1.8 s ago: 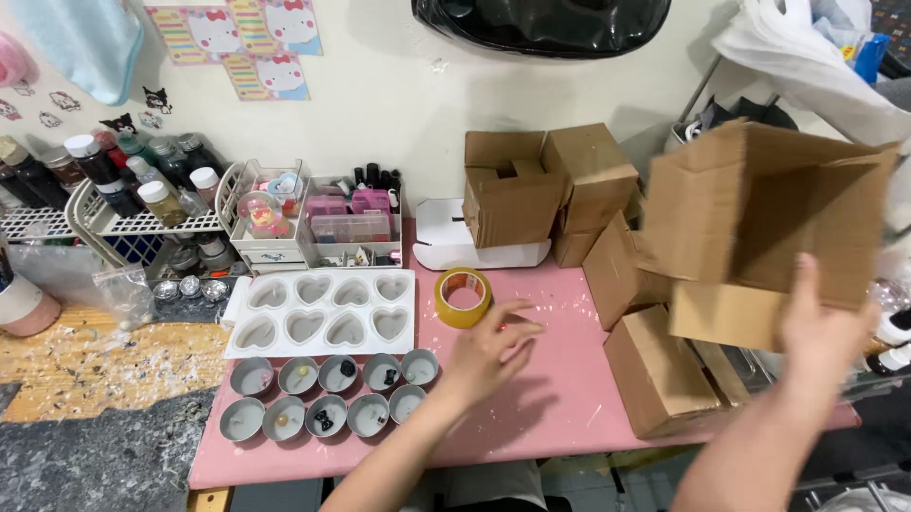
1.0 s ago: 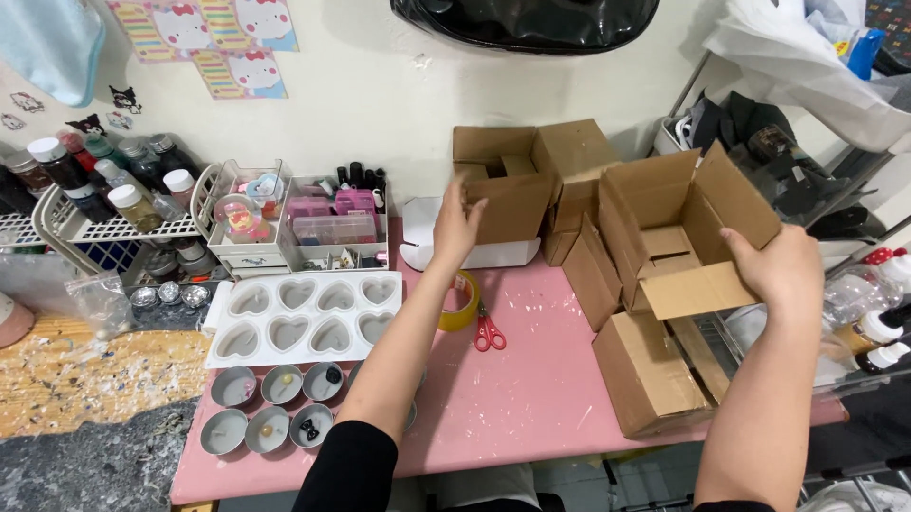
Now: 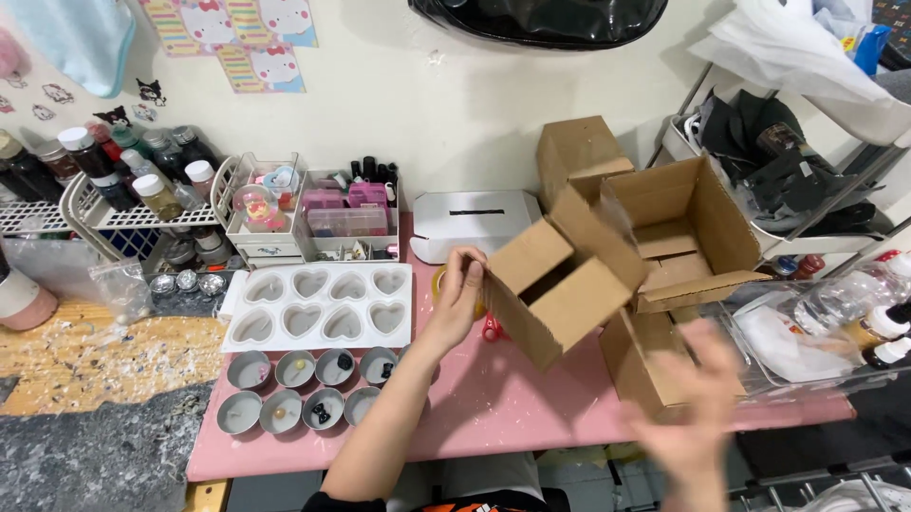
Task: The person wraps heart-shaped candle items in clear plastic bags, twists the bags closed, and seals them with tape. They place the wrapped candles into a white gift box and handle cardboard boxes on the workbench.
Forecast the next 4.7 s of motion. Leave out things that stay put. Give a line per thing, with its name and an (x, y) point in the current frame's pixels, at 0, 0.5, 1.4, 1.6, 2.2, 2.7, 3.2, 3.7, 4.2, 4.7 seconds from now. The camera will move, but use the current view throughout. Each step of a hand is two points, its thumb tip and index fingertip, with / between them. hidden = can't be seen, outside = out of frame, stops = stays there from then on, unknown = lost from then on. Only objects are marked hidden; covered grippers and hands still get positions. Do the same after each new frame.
small open cardboard box: (561, 282) (558, 352) (557, 336) (558, 324) (549, 300) stops
white gift box: (475, 228) (475, 228) (475, 228) (475, 228) (475, 228) (475, 228) (467, 221) (462, 220) (457, 217) (462, 209)
roll of yellowish tape: (457, 292) (457, 292) (457, 292) (457, 292) (457, 292) (456, 289) (450, 297) (448, 310) (452, 321) (452, 321)
left hand: (475, 265)/(481, 263) (495, 305)/(495, 312) (539, 422)/(552, 373) (552, 415)/(549, 356) (463, 325)/(459, 303) (427, 262)/(413, 237) (427, 245)/(437, 217) (425, 219)/(419, 187) (412, 174)/(392, 169) (420, 169)/(395, 163)
right hand: (613, 401)/(658, 357) (534, 413)/(541, 381) (570, 346)/(562, 307) (577, 345)/(568, 310) (477, 329)/(470, 311) (434, 307)/(440, 292) (430, 295)/(438, 296) (455, 286)/(458, 272) (449, 256)/(456, 258) (444, 260)/(455, 269)

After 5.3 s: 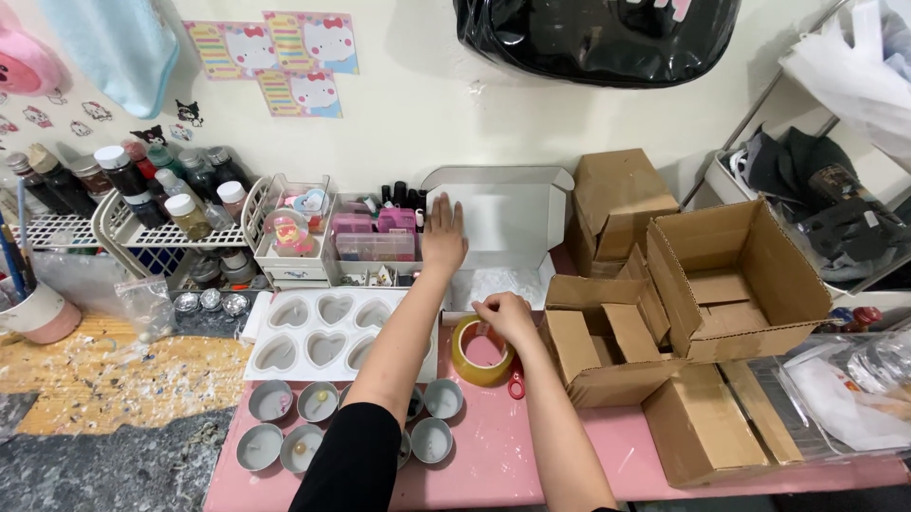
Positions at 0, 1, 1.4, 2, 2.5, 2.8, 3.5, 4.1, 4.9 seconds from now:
small clear printed plastic bag: hidden (487, 298) (492, 289) (488, 269) (482, 283) (471, 337) (471, 400) (472, 459) (482, 456)
left hand: (463, 238)/(455, 202) (479, 305)/(473, 288) (490, 295)/(481, 283) (471, 268)/(471, 267) (462, 287)/(461, 282) (448, 338)/(453, 322) (433, 408)/(454, 394) (453, 440)/(457, 409) (481, 435)/(483, 421)
right hand: (474, 305)/(481, 312) (487, 318)/(498, 297) (487, 307)/(507, 278) (497, 281)/(520, 261) (508, 294)/(510, 291) (497, 339)/(497, 320) (497, 406)/(495, 397) (499, 442)/(494, 422) (491, 440)/(489, 426)

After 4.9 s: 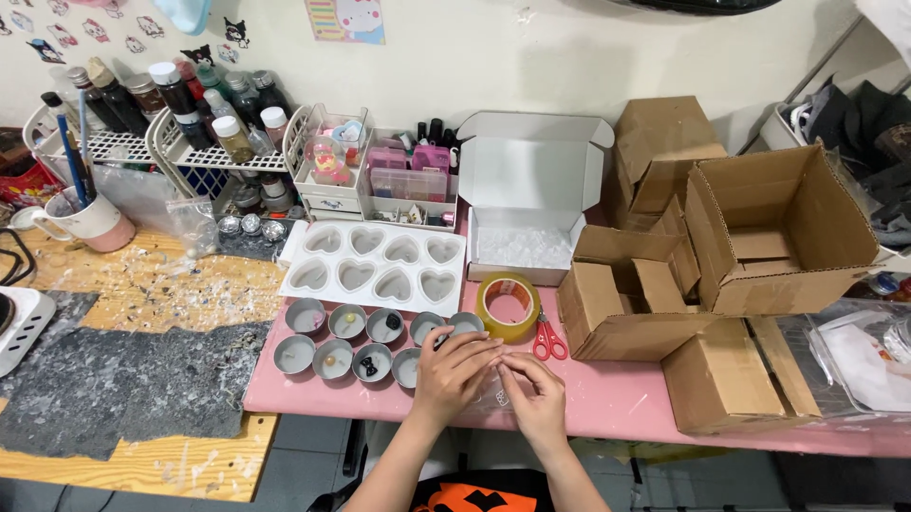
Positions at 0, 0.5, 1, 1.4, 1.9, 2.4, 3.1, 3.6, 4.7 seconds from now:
small clear printed plastic bag: (492, 384) (491, 363) (497, 329) (494, 348) (484, 365) (476, 360) (512, 304) (505, 303) hidden
left hand: (494, 363)/(497, 350) (478, 314)/(473, 312) (465, 291)/(461, 288) (459, 308)/(464, 311) (463, 337)/(461, 344) (461, 345)/(467, 350) (422, 308)/(424, 306) (402, 303)/(400, 294) (418, 293)/(413, 265)
right hand: (503, 372)/(501, 359) (508, 354)/(505, 344) (532, 337)/(525, 328) (528, 348)/(523, 347) (515, 368)/(528, 351) (478, 370)/(493, 334) (521, 284)/(532, 268) (514, 278)/(536, 246) (441, 264)/(455, 260)

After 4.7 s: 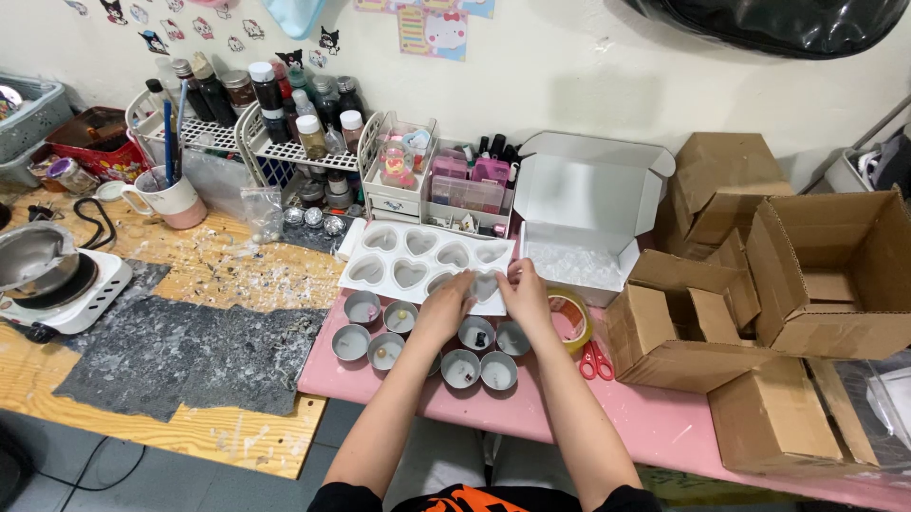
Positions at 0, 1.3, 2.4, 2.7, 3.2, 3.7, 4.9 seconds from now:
small clear printed plastic bag: hidden hidden hidden (585, 311) (597, 302) (572, 302) (552, 312)
gray heart-shaped candle: (483, 287) (482, 287) (528, 316) (555, 342) (572, 336) (595, 304) (573, 287)
left hand: (473, 299)/(471, 272) (486, 299)/(485, 270) (529, 287)/(530, 280) (591, 305)/(578, 303) (595, 297)/(595, 289) (563, 275)/(574, 249) (551, 277)/(558, 263)
right hand: (498, 273)/(511, 272) (498, 278)/(503, 266) (538, 322)/(534, 318) (561, 345)/(562, 341) (577, 339)/(578, 332) (592, 309)/(592, 298) (588, 284)/(577, 280)

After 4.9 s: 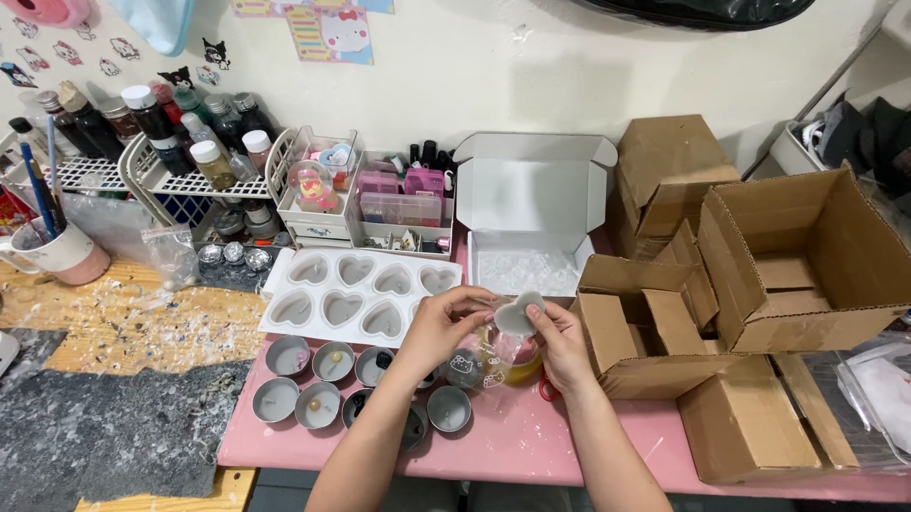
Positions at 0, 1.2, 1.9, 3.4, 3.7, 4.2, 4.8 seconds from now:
small clear printed plastic bag: (492, 353) (499, 352) (500, 353) (491, 369) (490, 371) (480, 357) (477, 353)
gray heart-shaped candle: (518, 314) (523, 311) (520, 309) (515, 324) (515, 326) (496, 337) (482, 349)
left hand: (486, 315)/(492, 297) (487, 326)/(500, 304) (491, 336)/(491, 328) (489, 330)/(491, 330) (494, 331)/(494, 327) (489, 313)/(492, 315) (489, 307)/(490, 310)
right hand: (533, 310)/(521, 306) (541, 306)/(528, 302) (537, 306)/(526, 299) (527, 316)/(525, 313) (526, 318)/(525, 315) (509, 328)/(509, 323) (499, 334)/(494, 323)

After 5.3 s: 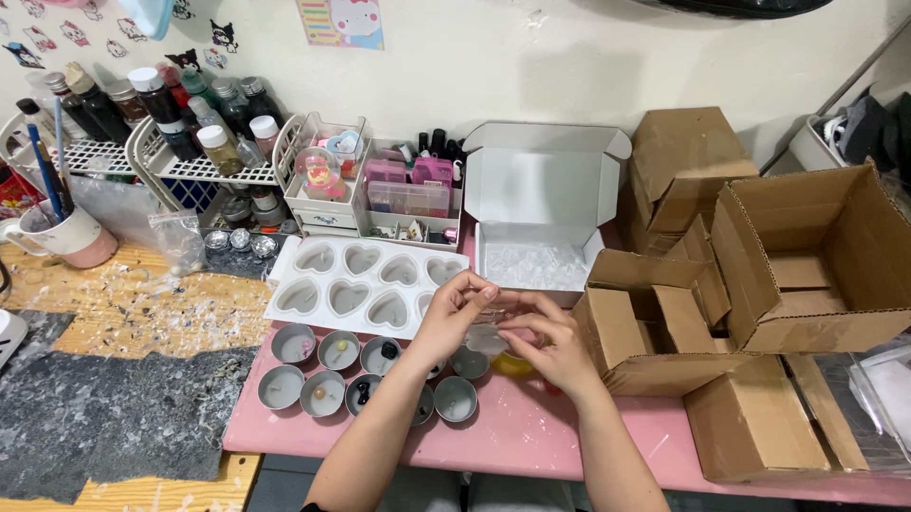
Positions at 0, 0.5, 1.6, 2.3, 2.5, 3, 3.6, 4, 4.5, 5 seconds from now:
red-handled scissors: (556, 376) (556, 376) (556, 376) (556, 376) (556, 376) (556, 376) (556, 376) (556, 376) (568, 378) (581, 397)
small clear printed plastic bag: (488, 333) (506, 328) (511, 326) (512, 328) (512, 327) (482, 285) (487, 292) (495, 301) (525, 375) (540, 413)
gray heart-shaped candle: (485, 340) (507, 337) (511, 334) (512, 336) (511, 334) (485, 294) (487, 301) (495, 311) (525, 387) (538, 421)
left hand: (490, 289)/(493, 296) (503, 312)/(511, 300) (486, 298)/(502, 292) (497, 302)/(505, 295) (499, 303)/(503, 296) (459, 269)/(462, 266) (462, 272)/(465, 268) (475, 282)/(476, 278) (514, 349)/(518, 329) (527, 411)/(534, 389)
right hand: (504, 337)/(500, 324) (524, 316)/(527, 294) (547, 308)/(535, 302) (537, 307)/(548, 284) (532, 309)/(531, 299) (526, 333)/(526, 312) (536, 389)/(540, 365) (573, 406)/(582, 383) (555, 414)/(562, 407) (572, 413)/(583, 413)

